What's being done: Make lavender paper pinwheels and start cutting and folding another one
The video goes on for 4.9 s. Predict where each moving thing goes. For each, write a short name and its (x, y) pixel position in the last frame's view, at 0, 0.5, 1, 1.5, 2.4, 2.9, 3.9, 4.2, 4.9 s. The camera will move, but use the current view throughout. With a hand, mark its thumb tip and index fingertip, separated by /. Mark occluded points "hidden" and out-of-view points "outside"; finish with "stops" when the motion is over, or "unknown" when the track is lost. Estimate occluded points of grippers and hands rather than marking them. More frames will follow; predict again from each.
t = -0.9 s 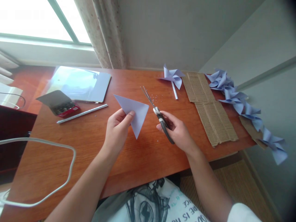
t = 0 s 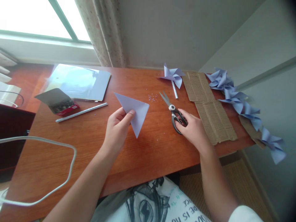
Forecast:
lavender paper square: (135, 110) (136, 111) (137, 113) (146, 115) (149, 118) (152, 118) (154, 118) (155, 118) (153, 122)
left hand: (136, 111)/(138, 109) (137, 112)/(139, 110) (139, 113)/(141, 112) (149, 119)/(151, 115) (152, 118)/(153, 114) (153, 120)/(153, 115) (151, 117)/(153, 115) (152, 118)/(153, 117) (150, 124)/(152, 119)
right hand: (175, 121)/(176, 111) (177, 119)/(179, 116) (179, 122)/(179, 115) (147, 129)/(155, 107) (156, 126)/(160, 110) (159, 124)/(163, 108) (163, 124)/(165, 109) (164, 124)/(165, 109) (165, 124)/(167, 108)

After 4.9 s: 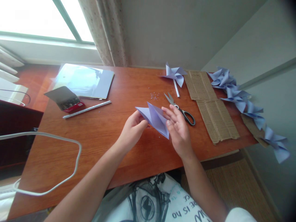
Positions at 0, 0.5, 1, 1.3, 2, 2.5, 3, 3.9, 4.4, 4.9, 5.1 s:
lavender paper square: (155, 118) (153, 116) (157, 118) (157, 119) (158, 123) (160, 119) (162, 125) (163, 123) (166, 111) (149, 102) (136, 96)
left hand: (153, 121)/(154, 116) (151, 122)/(155, 124) (149, 117)/(153, 117) (147, 115)/(151, 113) (147, 114)/(147, 117) (147, 112)/(147, 116) (152, 114)/(147, 122) (146, 109)/(146, 118) (154, 117)/(159, 117) (144, 111)/(144, 107) (134, 105)/(132, 103)
right hand: (167, 121)/(169, 105) (159, 130)/(161, 106) (165, 131)/(168, 119) (172, 130)/(169, 118) (174, 122)/(170, 122) (177, 122)/(172, 119) (175, 120)/(169, 117) (178, 115)/(173, 114) (181, 108)/(176, 106) (185, 109)/(178, 108) (164, 129)/(165, 127)

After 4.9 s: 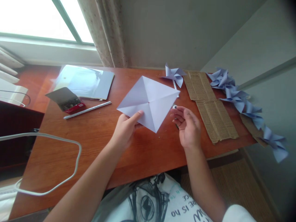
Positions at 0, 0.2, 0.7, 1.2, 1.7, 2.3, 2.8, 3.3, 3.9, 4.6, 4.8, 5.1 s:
lavender paper square: (149, 102) (136, 96) (137, 97) (137, 97) (138, 98) (139, 99) (137, 97) (140, 99) (140, 99) (156, 108) stops
left hand: (144, 111)/(144, 108) (134, 105)/(132, 103) (134, 106)/(133, 104) (135, 106)/(134, 103) (137, 107)/(135, 105) (137, 108)/(136, 105) (134, 107)/(133, 104) (136, 108)/(136, 105) (137, 108)/(137, 108) (149, 114)/(150, 114) (152, 116)/(153, 113) (155, 119)/(152, 121)
right hand: (185, 110)/(178, 109) (164, 129)/(165, 127) (164, 131)/(166, 133) (169, 138)/(166, 129) (164, 142)/(161, 132) (160, 140)/(162, 127) (160, 110)/(157, 111) (151, 108)/(148, 109) unknown

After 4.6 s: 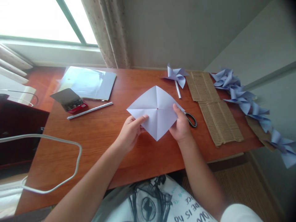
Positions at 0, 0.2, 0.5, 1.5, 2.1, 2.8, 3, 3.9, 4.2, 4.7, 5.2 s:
lavender paper square: (157, 109) (157, 109) (157, 109) (143, 100) (137, 96) (136, 97) (138, 98) (141, 100) stops
black and white scissors: (187, 117) (187, 117) (187, 117) (180, 112) (187, 129) (166, 143) stops
left hand: (150, 115)/(150, 115) (153, 117)/(154, 114) (156, 120)/(153, 122) (145, 112)/(144, 115) (140, 110)/(139, 117) (141, 110)/(143, 120) (143, 111)/(144, 120) (147, 115)/(148, 126) stops
right hand: (173, 104)/(167, 102) (173, 104)/(169, 102) (174, 104)/(170, 103) (184, 124)/(185, 116) (187, 138)/(178, 130) (166, 156)/(159, 145) (165, 155)/(158, 147) (166, 153)/(159, 146) (166, 154)/(159, 147) (166, 154)/(158, 145) (165, 151)/(158, 144)

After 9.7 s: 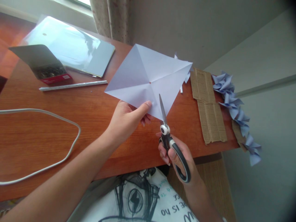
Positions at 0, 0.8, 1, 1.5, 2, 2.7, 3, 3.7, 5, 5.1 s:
lavender paper square: (150, 82) (150, 81) (150, 82) (150, 82) (151, 82) (150, 82) (150, 83) (154, 88) (159, 92) (159, 92)
left hand: (152, 105)/(150, 114) (152, 105)/(150, 116) (152, 105)/(150, 115) (152, 105)/(150, 116) (153, 104)/(150, 116) (151, 104)/(149, 116) (151, 104)/(149, 116) (156, 108)/(152, 120) (161, 114)/(158, 124) (161, 114)/(159, 124)
right hand: (168, 148)/(157, 137) (167, 148)/(158, 139) (166, 148)/(158, 139) (166, 149)/(157, 139) (165, 148)/(157, 139) (162, 149)/(157, 139) (162, 149)/(158, 140) (167, 147)/(159, 140) stops

